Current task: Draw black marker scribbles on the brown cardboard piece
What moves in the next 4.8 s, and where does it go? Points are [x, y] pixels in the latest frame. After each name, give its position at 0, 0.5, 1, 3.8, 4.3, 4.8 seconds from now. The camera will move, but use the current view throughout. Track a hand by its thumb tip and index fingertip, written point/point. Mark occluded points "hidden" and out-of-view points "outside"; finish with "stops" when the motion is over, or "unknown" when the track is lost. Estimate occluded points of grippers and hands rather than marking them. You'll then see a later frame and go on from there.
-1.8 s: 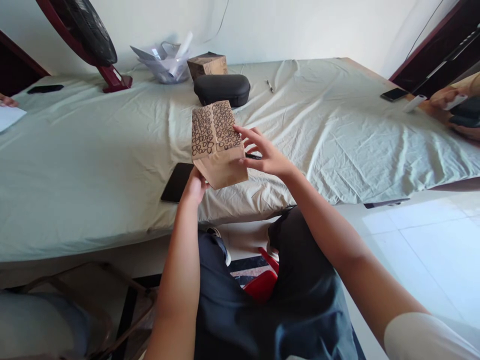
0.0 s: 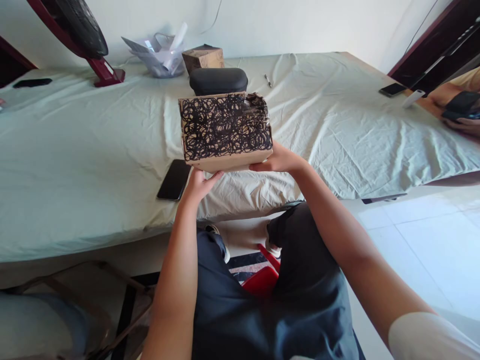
scribbled brown cardboard box: [226, 132] [220, 127] [212, 138] [231, 153] [205, 144] [204, 147]
left hand: [224, 170]/[214, 158] [199, 152]/[205, 171] [216, 166]/[213, 148] [217, 188]/[205, 143] [195, 161]/[188, 143] [189, 157]/[192, 149]

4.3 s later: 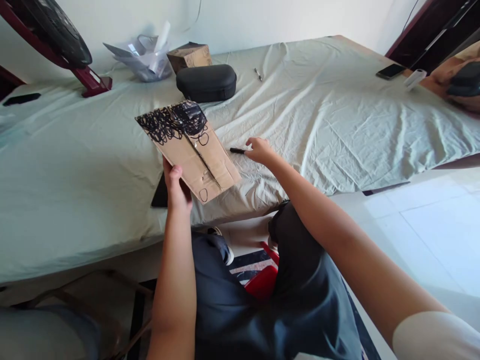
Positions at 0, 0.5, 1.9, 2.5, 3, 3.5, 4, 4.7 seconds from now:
scribbled brown cardboard box: [192, 149] [191, 152] [194, 153] [214, 155] [215, 158] [213, 158] [211, 155] [194, 153]
black marker: [246, 152] [238, 152] [265, 162] [255, 132] [226, 148] [224, 151] [243, 108] [258, 150]
left hand: [182, 168]/[175, 149] [175, 165]/[181, 154] [179, 166]/[183, 151] [197, 167]/[194, 146] [199, 167]/[198, 145] [196, 167]/[197, 145] [193, 166]/[196, 150] [180, 167]/[184, 151]
right hand: [248, 152]/[245, 145] [242, 156]/[234, 154] [258, 155]/[249, 138] [252, 111]/[228, 112] [213, 145]/[203, 139] [209, 148]/[201, 144] [258, 107]/[235, 102] [267, 156]/[258, 151]

